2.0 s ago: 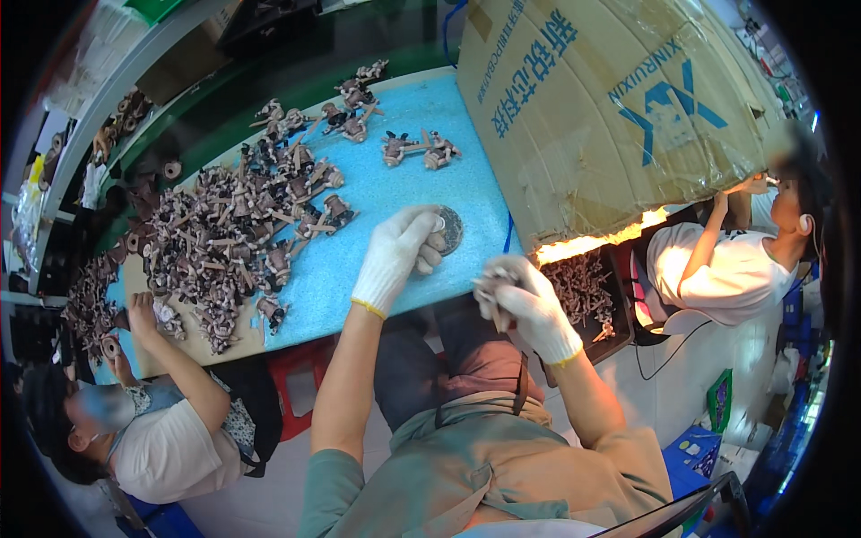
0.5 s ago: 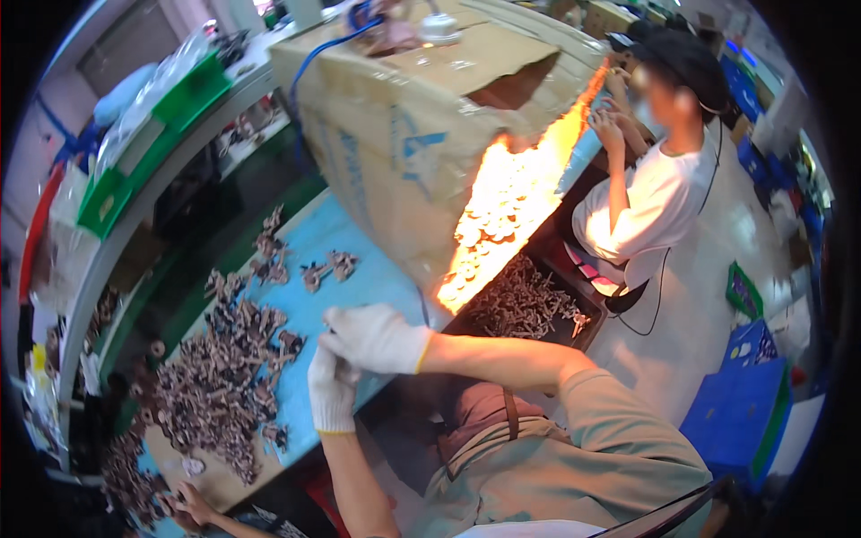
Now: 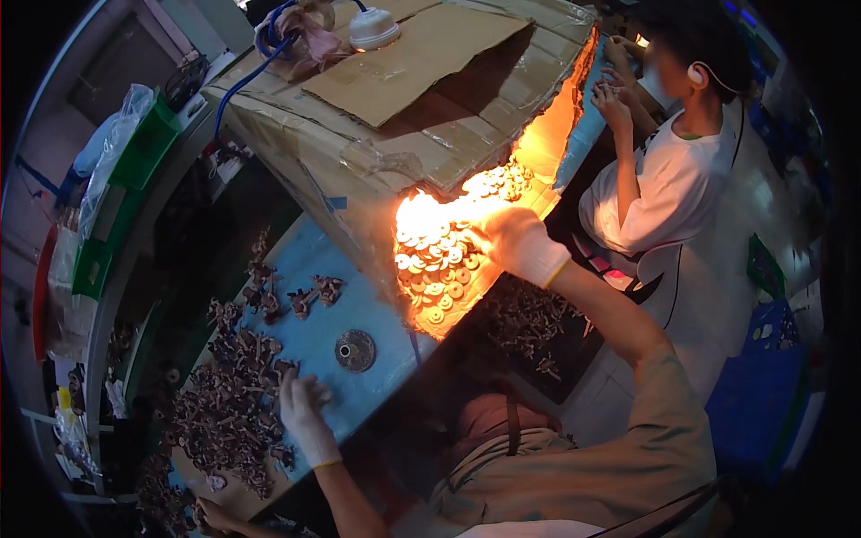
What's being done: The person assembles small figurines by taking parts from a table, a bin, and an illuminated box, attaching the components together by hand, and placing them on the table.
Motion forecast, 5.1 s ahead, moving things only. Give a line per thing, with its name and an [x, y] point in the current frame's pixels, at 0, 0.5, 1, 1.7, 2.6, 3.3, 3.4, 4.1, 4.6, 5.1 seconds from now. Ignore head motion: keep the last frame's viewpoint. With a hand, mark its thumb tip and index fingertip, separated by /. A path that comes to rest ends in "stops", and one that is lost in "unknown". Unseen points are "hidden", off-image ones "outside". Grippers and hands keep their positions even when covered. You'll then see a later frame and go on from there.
small brown figurine: hidden hidden hidden hidden hidden hidden hidden [559, 354] [373, 337] [359, 354]
left hand: [293, 379]/[288, 370] [315, 377]/[310, 367] [357, 386]/[358, 370] [370, 397]/[380, 381] [349, 350]/[356, 344] [332, 342]/[336, 341] [334, 341]/[339, 343] [339, 345]/[355, 347] [345, 343]/[357, 334] [341, 346]/[352, 336]
right hand: [465, 239]/[476, 231] [437, 214]/[444, 209] [449, 278]/[438, 277] [382, 403]/[369, 389] [356, 348]/[356, 337] [579, 319]/[587, 309] [584, 319]/[590, 309] [549, 348]/[555, 348] [367, 356]/[367, 337] [349, 346]/[342, 322]

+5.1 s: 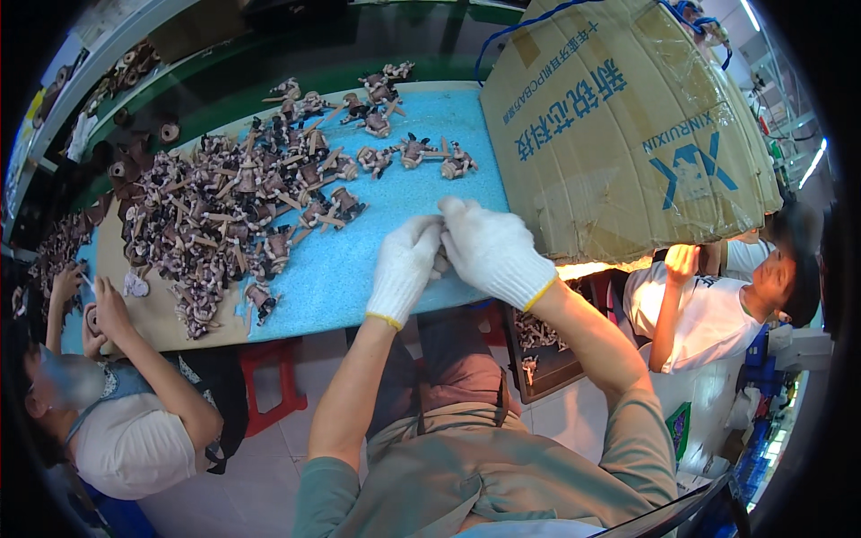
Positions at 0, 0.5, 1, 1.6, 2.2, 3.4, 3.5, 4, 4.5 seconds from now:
small brown figurine: [466, 248] [439, 255] [412, 262] hidden hidden hidden hidden hidden hidden
small brown figurine: [529, 366] [529, 366] [529, 366] [531, 364] [538, 351] hidden hidden hidden hidden
left hand: [439, 226]/[444, 223] [455, 197]/[458, 192] [405, 241]/[412, 233] [404, 263]/[396, 241] [433, 227]/[425, 221] [452, 184]/[458, 184] [468, 185]/[475, 189] [454, 190]/[472, 196] [447, 199]/[467, 203]
right hand: [451, 232]/[458, 205] [453, 239]/[454, 225] [415, 247]/[414, 217] [541, 356]/[548, 355] [533, 351]/[540, 350] [454, 231]/[464, 212] [455, 233]/[468, 222] [461, 242]/[467, 237] [459, 241]/[463, 235]

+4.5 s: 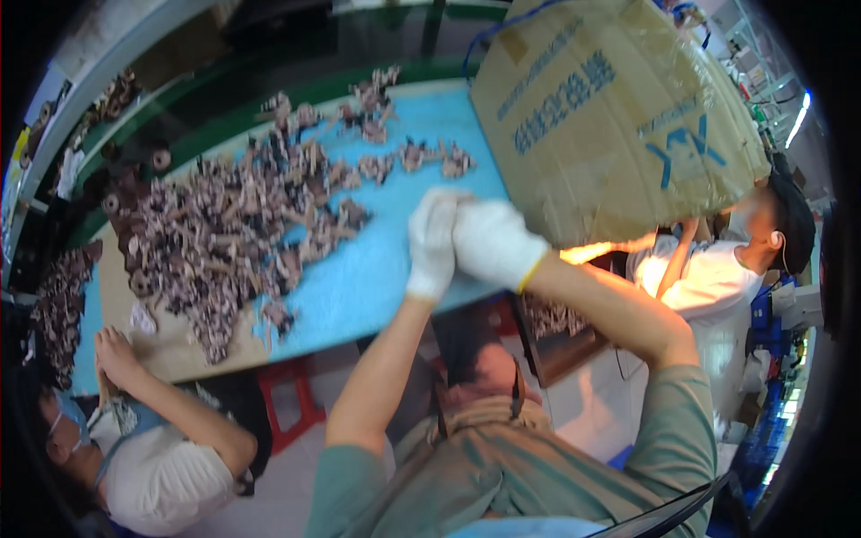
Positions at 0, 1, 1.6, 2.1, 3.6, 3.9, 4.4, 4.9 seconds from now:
left hand: [448, 204]/[466, 205] [463, 291]/[443, 293] [467, 305]/[455, 282] [286, 237]/[265, 223] [421, 241]/[421, 231] [426, 231]/[422, 224] [433, 230]/[428, 228] [429, 233]/[426, 230]
right hand: [463, 243]/[465, 236] [472, 260]/[461, 273] [480, 266]/[462, 269] [551, 281]/[538, 284] [457, 236]/[457, 226] [428, 249]/[429, 235] [563, 230]/[599, 217] [555, 198]/[574, 183]

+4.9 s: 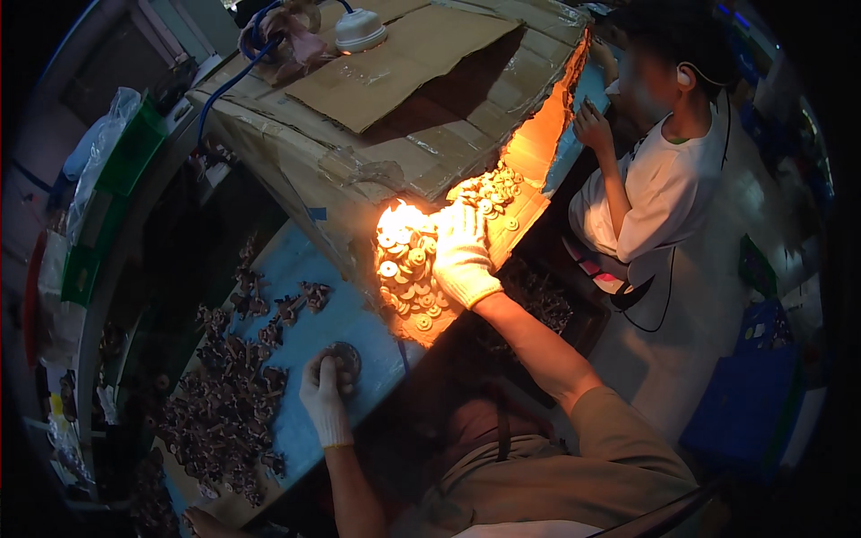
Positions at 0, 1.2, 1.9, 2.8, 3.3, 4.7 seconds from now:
left hand: [327, 358]/[330, 352] [325, 357]/[329, 351] [326, 360]/[330, 355] [320, 355]/[324, 349] [320, 354]/[321, 347] [350, 360]/[339, 343]
right hand: [435, 241]/[446, 210] [406, 313]/[404, 287] [407, 260]/[413, 256] [406, 311]/[400, 304] [465, 288]/[459, 278] [363, 354]/[367, 330]

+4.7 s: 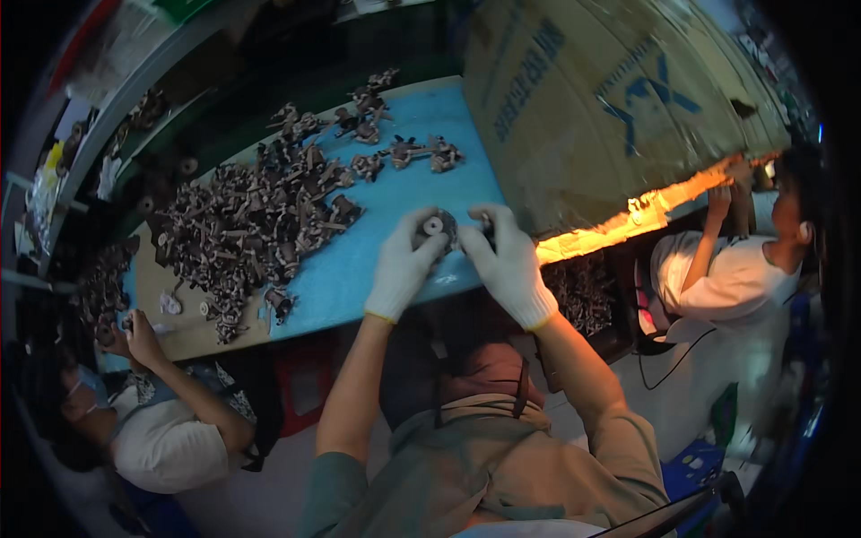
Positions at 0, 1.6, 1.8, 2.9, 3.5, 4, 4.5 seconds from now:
left hand: [440, 236]/[432, 213] [220, 229]/[230, 220] [264, 238]/[262, 225] [370, 250]/[367, 237] [368, 252]/[365, 240] [403, 222]/[409, 214] [414, 217]/[412, 213]
right hand: [472, 235]/[481, 216] [569, 304]/[569, 300] [571, 341]/[576, 340] [600, 144]/[606, 151] [590, 141]/[595, 140] [437, 215]/[432, 208] [447, 284]/[444, 260]

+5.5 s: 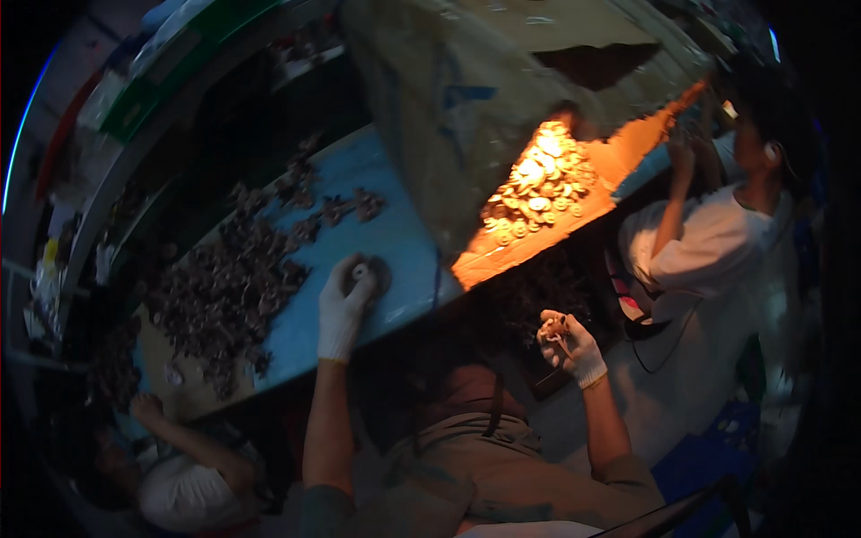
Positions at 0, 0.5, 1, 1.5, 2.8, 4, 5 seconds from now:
small brown figurine: [556, 335] [374, 251] [363, 237] [352, 222] hidden hidden hidden
left hand: [369, 273]/[360, 256] [381, 277]/[374, 262] [385, 285]/[383, 277] [335, 273]/[344, 257] [325, 295]/[323, 285] [354, 261]/[354, 264] [331, 281]/[334, 278]
right hand: [562, 311]/[541, 314] [361, 252]/[376, 232] [372, 267]/[373, 251] [346, 238]/[361, 227] [512, 172]/[518, 168] [505, 339]/[505, 328] [516, 334]/[517, 332]

